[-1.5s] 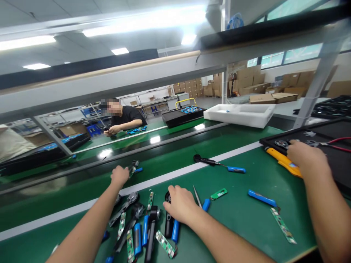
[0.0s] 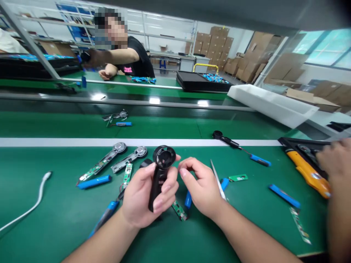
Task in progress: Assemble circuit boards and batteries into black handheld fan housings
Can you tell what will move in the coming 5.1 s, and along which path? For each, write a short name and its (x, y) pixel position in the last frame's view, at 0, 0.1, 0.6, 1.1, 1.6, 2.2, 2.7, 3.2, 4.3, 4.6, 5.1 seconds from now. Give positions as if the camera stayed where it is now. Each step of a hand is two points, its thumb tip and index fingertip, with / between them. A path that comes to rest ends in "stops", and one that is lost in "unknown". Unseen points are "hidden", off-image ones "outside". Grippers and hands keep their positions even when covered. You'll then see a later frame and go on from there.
black fan housing with motor and loose wire: (160, 175) (158, 177) (158, 179) (161, 177) (163, 171) (178, 163) (180, 176) (181, 177) (172, 190) (168, 191) (166, 189)
left hand: (160, 162)/(178, 162) (153, 163)/(178, 161) (155, 160)/(178, 169) (162, 159)/(179, 171) (173, 163)/(173, 160) (173, 167)/(163, 147) (179, 178)/(186, 174) (179, 179)/(180, 183) (161, 158)/(175, 161) (149, 161)/(175, 165) (147, 164)/(171, 164)
right hand: (181, 168)/(180, 175) (179, 173)/(178, 182) (179, 178)/(177, 189) (181, 177)/(179, 183) (166, 189)/(167, 161) (192, 163)/(181, 163) (190, 167)/(184, 172) (193, 168)/(186, 173) (177, 174)/(180, 180) (174, 175)/(178, 183) (178, 170)/(182, 188)

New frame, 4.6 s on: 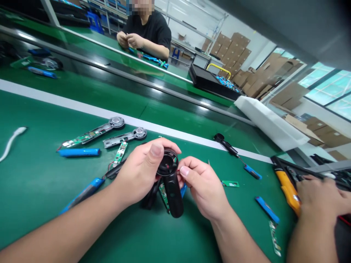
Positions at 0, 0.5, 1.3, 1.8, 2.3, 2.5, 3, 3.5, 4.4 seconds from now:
black fan housing with motor and loose wire: (171, 181) (171, 178) (169, 179) (169, 181) (168, 182) (168, 181) (172, 181) (163, 184) (163, 184)
left hand: (167, 140)/(185, 154) (167, 142)/(181, 153) (152, 135)/(172, 150) (162, 142)/(174, 154) (158, 143)/(173, 155) (155, 143)/(173, 154) (148, 140)/(173, 154) (143, 141)/(172, 154) (146, 137)/(173, 154)
right hand: (180, 166)/(179, 175) (187, 161)/(182, 182) (185, 174)/(178, 179) (187, 174)/(178, 180) (185, 172)/(176, 184) (184, 174)/(176, 182) (182, 176)/(172, 178) (178, 180)/(169, 181) (177, 184)/(169, 185)

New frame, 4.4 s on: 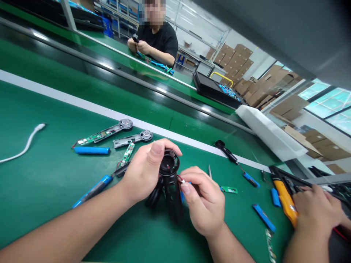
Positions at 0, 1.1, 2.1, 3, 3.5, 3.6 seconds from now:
black fan housing with motor and loose wire: (172, 183) (188, 179) (183, 179) (182, 173) outside hidden
left hand: (164, 141)/(180, 157) (186, 152)/(179, 147) (185, 163)/(186, 143) (183, 191)/(187, 189) (118, 259)/(121, 256) unknown
right hand: (182, 185)/(176, 184) (199, 171)/(192, 174) (195, 185)/(188, 182) unknown

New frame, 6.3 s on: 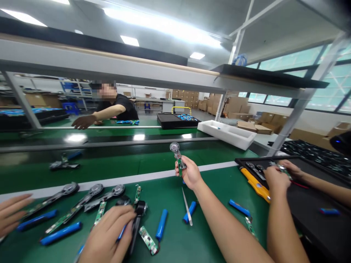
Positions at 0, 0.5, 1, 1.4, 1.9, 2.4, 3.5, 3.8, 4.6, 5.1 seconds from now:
black fan housing with wired circuit board and blue battery: (178, 157) (148, 190) (139, 185) (141, 185) (145, 188) (151, 181) (150, 182) (146, 182) (150, 183) (150, 183)
left hand: (129, 224)/(137, 216) (156, 188)/(158, 189) (146, 184)/(144, 180) (140, 182)/(145, 180) (153, 185)/(147, 190) (154, 187)/(148, 193) (153, 188)/(148, 193) (151, 187)/(147, 190) (154, 191)/(149, 193) (155, 192)/(149, 193)
right hand: (179, 154)/(175, 158) (156, 180)/(150, 182) (155, 193)/(155, 192) (154, 196)/(155, 200) (160, 190)/(161, 195) (165, 184)/(166, 189) (162, 188)/(162, 193) (154, 192)/(156, 198) (159, 191)/(162, 198) (159, 192)/(162, 199)

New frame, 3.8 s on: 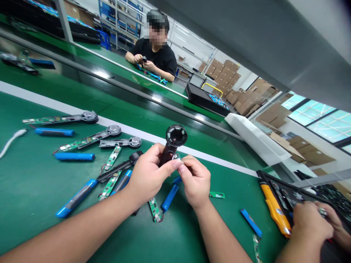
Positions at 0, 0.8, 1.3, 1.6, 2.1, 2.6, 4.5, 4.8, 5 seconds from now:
black fan housing with wired circuit board and blue battery: (171, 148) (175, 151) (175, 152) (175, 152) (176, 155) (176, 155) hidden (153, 179) (154, 169)
left hand: (180, 159)/(172, 158) (184, 166)/(175, 163) (183, 167)/(175, 163) (184, 167)/(176, 163) (184, 169)/(175, 165) (184, 170)/(175, 166) unknown
right hand: (179, 164)/(178, 171) (185, 167)/(185, 175) (184, 167)/(185, 176) (184, 167)/(185, 176) stops

